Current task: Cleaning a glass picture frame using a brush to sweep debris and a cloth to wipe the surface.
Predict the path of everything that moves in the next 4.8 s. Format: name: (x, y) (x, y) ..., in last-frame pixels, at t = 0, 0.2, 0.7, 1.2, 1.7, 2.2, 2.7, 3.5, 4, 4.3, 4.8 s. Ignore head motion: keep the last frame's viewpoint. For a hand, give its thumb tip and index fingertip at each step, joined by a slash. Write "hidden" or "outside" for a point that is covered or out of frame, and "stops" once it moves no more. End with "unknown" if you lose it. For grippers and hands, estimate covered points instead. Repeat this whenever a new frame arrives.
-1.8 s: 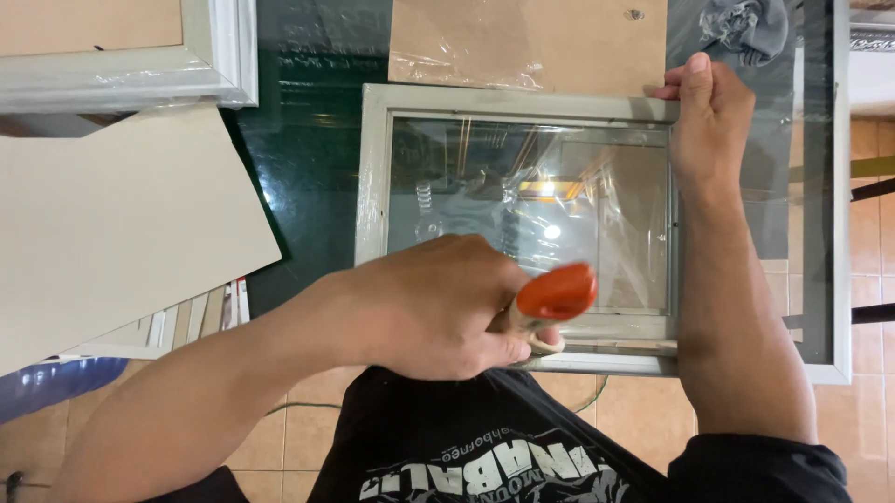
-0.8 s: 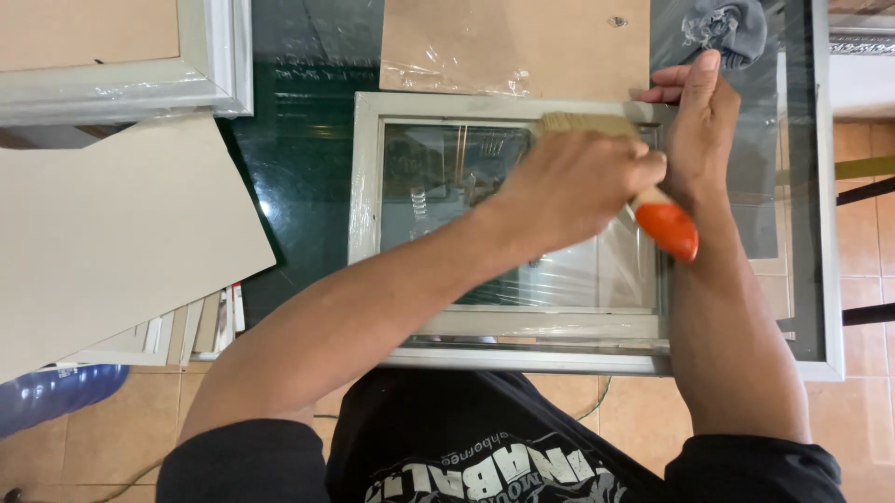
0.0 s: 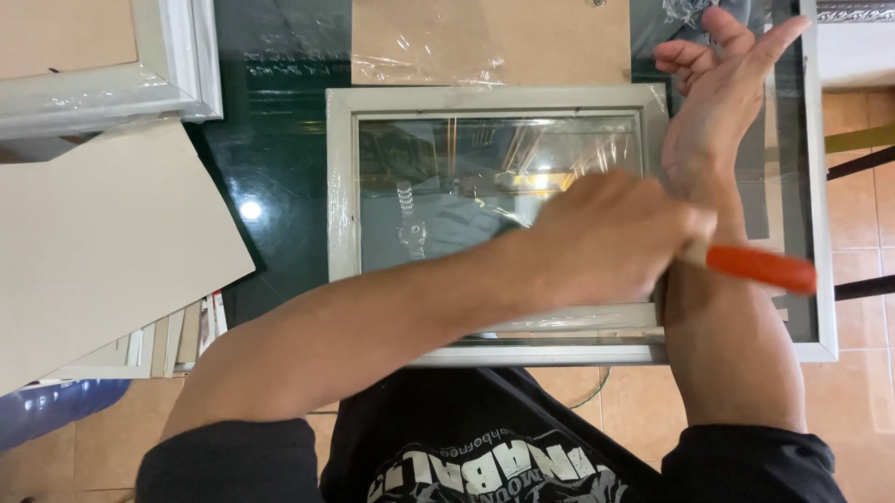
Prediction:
wide paintbrush with orange-tipped handle: (685, 251) (689, 293) (655, 308) (614, 193) (572, 139) (553, 166) (481, 211) (417, 135) (433, 229) (600, 233) (316, 220)
left hand: (650, 243)/(680, 242) (685, 332)/(698, 334) (657, 316)/(657, 318) (594, 192)/(614, 198) (572, 148)/(578, 149) (557, 179)/(577, 196) (491, 233)/(486, 264) (431, 147)/(466, 119) (455, 246)/(472, 217) (609, 247)/(621, 227) (334, 245)/(348, 220)
right hand: (799, 51)/(702, 9) (682, 45)/(646, 54) (757, 29)/(660, 45) (719, 38)/(649, 59) (639, 74)/(635, 77) (643, 72)/(639, 78) (645, 74)/(639, 77) stops

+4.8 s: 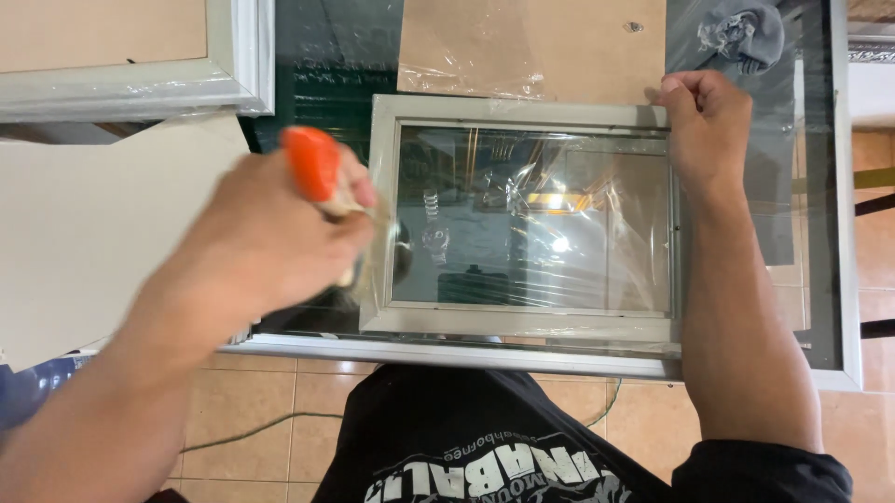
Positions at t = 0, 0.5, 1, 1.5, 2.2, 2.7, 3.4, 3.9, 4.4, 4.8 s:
wide paintbrush with orange-tipped handle: (343, 212) (621, 209) (341, 155) (585, 122) (359, 74) (447, 239) (528, 235) (592, 170) (624, 252) (637, 280)
left hand: (359, 237)/(372, 215) (636, 226)/(638, 211) (351, 162)/(360, 147) (598, 136)/(606, 118) (371, 88)/(384, 38) (459, 265)/(483, 262) (518, 250)/(543, 271) (597, 184)/(606, 188) (609, 260)/(630, 287) (632, 287)/(658, 295)
right hand: (666, 92)/(660, 91) (673, 91)/(666, 91) (670, 91)/(663, 90) (671, 91)/(665, 93) (668, 93)/(660, 92) (676, 95)/(666, 92) (671, 92)/(663, 93) (674, 96)/(666, 95) (672, 95)/(665, 95) (673, 105)/(676, 101)

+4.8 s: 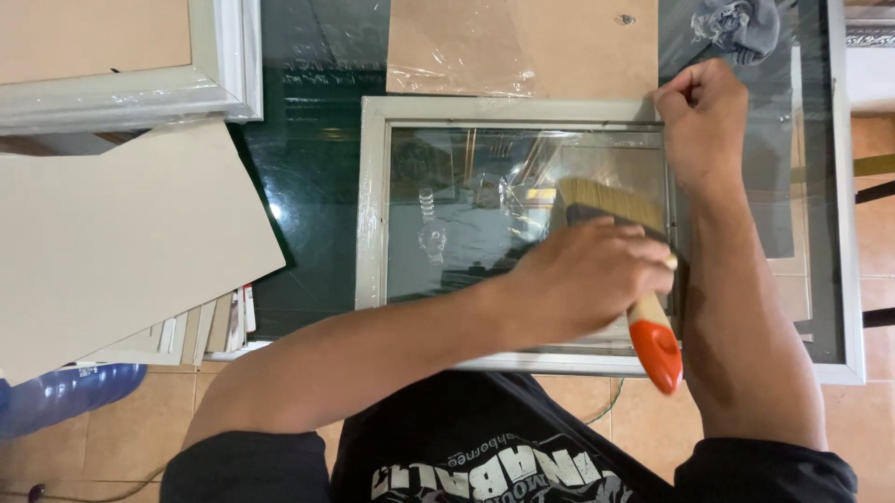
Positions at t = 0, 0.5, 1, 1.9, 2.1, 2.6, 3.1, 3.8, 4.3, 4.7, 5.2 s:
wide paintbrush with orange-tipped handle: (633, 272) (671, 222) (712, 362) (721, 331) (650, 167) (585, 115) (410, 136) (626, 91) (631, 113) (618, 170) (452, 168)
left hand: (628, 280)/(654, 287) (659, 223)/(699, 240) (705, 404)/(697, 400) (730, 364)/(703, 362) (670, 170)/(678, 156) (601, 113)/(604, 90) (424, 156)/(422, 125) (386, 108)/(381, 116) (388, 98)/(377, 114) (379, 109)/(378, 108) (378, 101)/(372, 96)
right hand: (667, 98)/(671, 94) (670, 102)/(670, 101) (704, 60)/(673, 92) (787, 55)/(686, 58) (788, 60)/(685, 64) (771, 55)/(684, 59) (641, 100)/(668, 51) (598, 120)/(613, 119) (609, 151)/(626, 144) (595, 199)/(575, 144) (455, 180)/(422, 137)

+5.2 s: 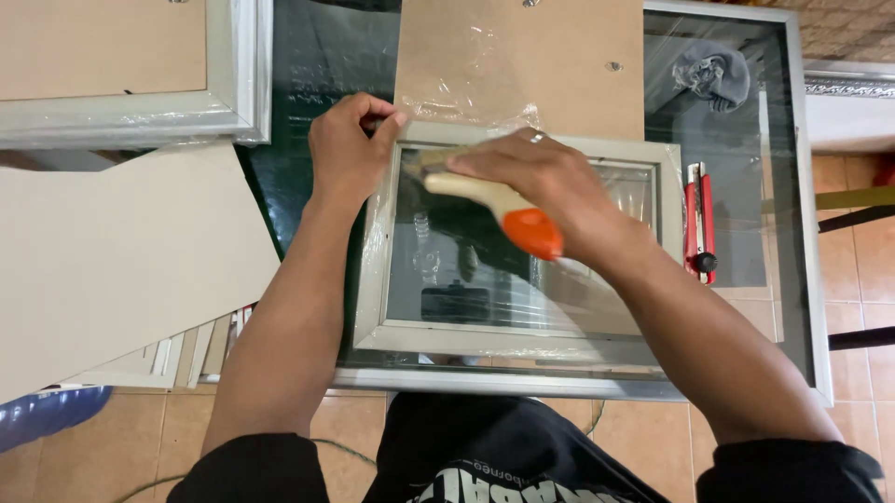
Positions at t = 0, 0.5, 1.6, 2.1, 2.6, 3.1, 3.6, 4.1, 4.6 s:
wide paintbrush with orange-tipped handle: (478, 191) (542, 276) (598, 245) (476, 215) (639, 179) (759, 175) (460, 174) (729, 257) (464, 244)
right hand: (480, 203)/(452, 162) (502, 316)/(481, 237) (572, 258)/(562, 218) (446, 222)/(441, 172) (599, 191)/(595, 145) (744, 183)/(734, 151) (434, 181)/(440, 128) (700, 273)/(685, 232) (474, 247)/(425, 206)

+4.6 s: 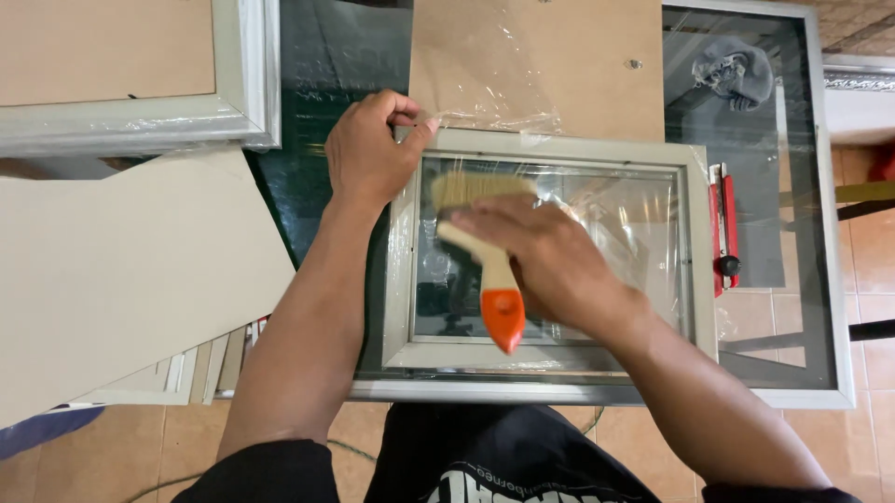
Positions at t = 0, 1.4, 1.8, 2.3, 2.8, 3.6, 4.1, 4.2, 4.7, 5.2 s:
wide paintbrush with orange-tipped handle: (491, 251) (713, 205) (750, 365) (529, 299) (710, 265) (651, 200) (797, 191) (870, 198) (782, 219) (803, 212)
gray cloth rag: (733, 73) (733, 73) (733, 73) (733, 73) (733, 73) (733, 73) (733, 73) (733, 73) (733, 73) (623, 110)
left hand: (428, 124)/(415, 119) (429, 125)/(420, 122) (427, 126)/(416, 123) (429, 124)/(415, 121) (414, 118)/(411, 123) (407, 121)/(412, 118) (409, 119)/(415, 116) (412, 118)/(416, 116) (414, 120)/(418, 117) (477, 125)/(457, 92)
right hand: (501, 254)/(454, 214) (684, 223)/(672, 191) (734, 388)/(697, 346) (495, 308)/(482, 268) (661, 267)/(665, 220) (603, 203)/(605, 158) (777, 186)/(764, 166) (848, 174)/(856, 171) (791, 146)/(808, 174) (650, 128)/(655, 141)

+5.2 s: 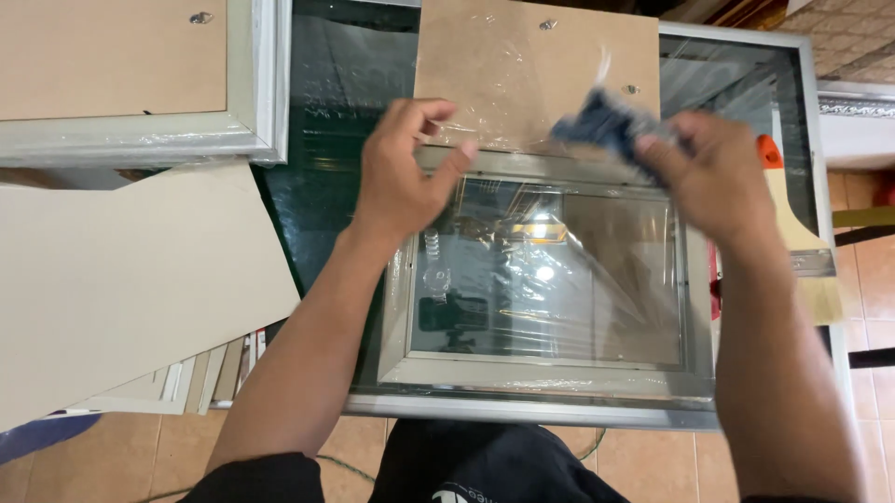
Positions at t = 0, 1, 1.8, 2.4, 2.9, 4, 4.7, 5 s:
gray cloth rag: (618, 131) (521, 224) (557, 226) (534, 218) (543, 223) (528, 232) (463, 241) (568, 281)
left hand: (475, 143)/(456, 111) (511, 219)/(523, 196) (550, 231)/(551, 203) (540, 241)/(552, 195) (541, 245)/(536, 208) (415, 143)/(407, 152) stops
right hand: (645, 148)/(650, 160) (564, 246)/(544, 203) (558, 228)/(566, 217) (543, 241)/(568, 207) (551, 250)/(558, 205) (548, 247)/(541, 228) (473, 253)/(491, 246) (581, 296)/(597, 286)

